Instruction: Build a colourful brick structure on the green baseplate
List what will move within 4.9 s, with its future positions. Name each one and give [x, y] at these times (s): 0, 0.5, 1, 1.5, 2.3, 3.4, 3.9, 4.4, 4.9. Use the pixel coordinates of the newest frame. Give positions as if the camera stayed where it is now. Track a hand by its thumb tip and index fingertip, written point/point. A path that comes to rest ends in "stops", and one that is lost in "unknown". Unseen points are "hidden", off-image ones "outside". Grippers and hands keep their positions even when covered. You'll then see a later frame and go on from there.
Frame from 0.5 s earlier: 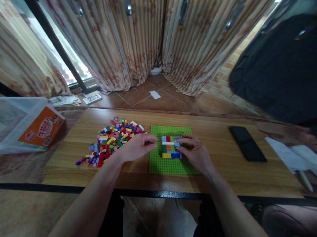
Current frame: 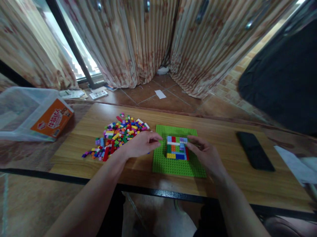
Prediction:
small lavender brick: hidden hidden hidden hidden hidden [175, 146] [188, 145] stops
left hand: [160, 145]/[162, 145] [160, 146]/[163, 146] [158, 140]/[161, 139] [136, 139]/[142, 139] [140, 142]/[142, 144] [174, 148]/[173, 145] [160, 133]/[159, 132] stops
right hand: [186, 144]/[186, 138] [182, 140]/[183, 137] [180, 141]/[182, 138] [186, 139]/[186, 137] [186, 140]/[187, 138] [178, 149]/[177, 145] [189, 147]/[187, 145] stops

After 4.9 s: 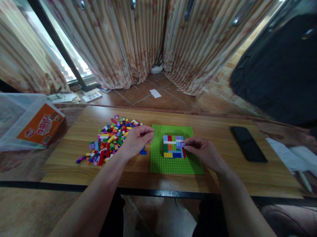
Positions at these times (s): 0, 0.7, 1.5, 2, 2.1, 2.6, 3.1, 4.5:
long white brick: [109, 164] [109, 164] [109, 164] [109, 164] [109, 164] [109, 164] [109, 164] [135, 143]
left hand: [156, 135]/[155, 134] [155, 136]/[155, 134] [150, 130]/[149, 129] [132, 120]/[132, 119] [125, 118]/[125, 117] [92, 109]/[93, 109] [81, 111]/[82, 110] [125, 124]/[126, 126]
right hand: [183, 147]/[182, 144] [181, 142]/[182, 140] [180, 141]/[182, 141] [155, 156]/[152, 156] [146, 164]/[141, 164] [134, 158]/[130, 153] [130, 147]/[131, 144] [132, 151]/[136, 138]

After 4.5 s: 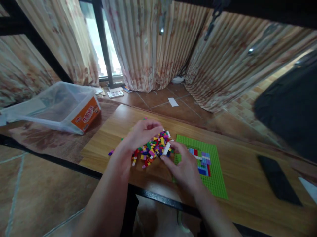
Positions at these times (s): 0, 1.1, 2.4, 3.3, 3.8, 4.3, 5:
long white brick: [166, 149] [185, 148] [176, 141] [184, 146] [190, 168] [189, 170] [194, 154]
left hand: [166, 129]/[164, 132] [193, 149]/[187, 148] [179, 138]/[175, 135] [185, 145]/[180, 143] [197, 162]/[199, 163] [193, 165]/[198, 164] [192, 154]/[194, 154]
right hand: [163, 155]/[168, 144] [194, 149]/[187, 149] [171, 155]/[166, 149] [217, 155]/[215, 157] [210, 162]/[210, 163] [209, 162]/[209, 164] [216, 156]/[213, 158]

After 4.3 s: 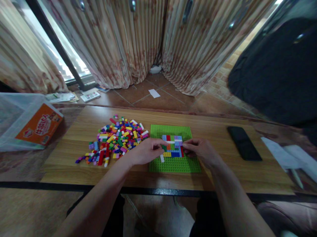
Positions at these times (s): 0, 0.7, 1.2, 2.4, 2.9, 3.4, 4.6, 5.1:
long white brick: [162, 158] [164, 142] [164, 146] [168, 143] stops
left hand: [165, 152]/[171, 150] [161, 142]/[164, 141] [161, 147]/[164, 145] [164, 144]/[166, 145] [164, 145]/[163, 144] [161, 145]/[162, 146] stops
right hand: [180, 145]/[182, 147] [182, 138]/[182, 140] [182, 138]/[181, 140] [181, 138]/[180, 141] [176, 143]/[175, 141] [174, 145]/[171, 144] stops

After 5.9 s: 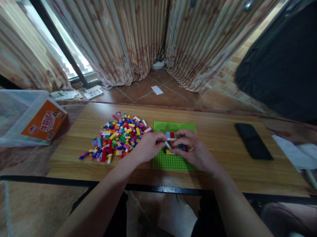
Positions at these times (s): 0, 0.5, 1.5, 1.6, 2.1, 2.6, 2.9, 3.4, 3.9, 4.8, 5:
left hand: [164, 143]/[168, 145] [164, 142]/[167, 145] [168, 141]/[168, 146] [168, 140]/[168, 146] [168, 141]/[167, 147] [168, 139]/[166, 145] [157, 127]/[157, 136] [126, 123]/[127, 128] [107, 135]/[115, 132] [92, 121]/[97, 121] [92, 121]/[97, 120]
right hand: [173, 150]/[171, 148] [169, 153]/[169, 151] [169, 152]/[170, 149] [169, 152]/[170, 149] [169, 152]/[170, 149] [167, 151]/[169, 149] [184, 133]/[183, 134] [177, 136]/[176, 134] [170, 140]/[169, 135] [102, 165]/[102, 151] [101, 164]/[102, 150]

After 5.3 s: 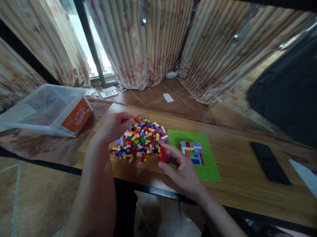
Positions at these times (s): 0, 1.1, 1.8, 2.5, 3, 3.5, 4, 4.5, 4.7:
long red brick: [163, 155] [197, 152] [194, 153] [194, 156] stops
left hand: [135, 121]/[135, 122] [184, 144]/[188, 146] [186, 148]/[189, 149] [192, 155]/[198, 155] [192, 155]/[198, 155] [190, 154]/[197, 154] [178, 127]/[181, 127] [145, 108]/[150, 111] [133, 104]/[138, 107]
right hand: [160, 163]/[160, 146] [202, 156]/[199, 156] [196, 161]/[192, 160] [196, 160]/[191, 159] [197, 158]/[197, 162] [197, 157]/[196, 160] [207, 148]/[203, 154] [175, 162]/[172, 165] [166, 165]/[163, 165]

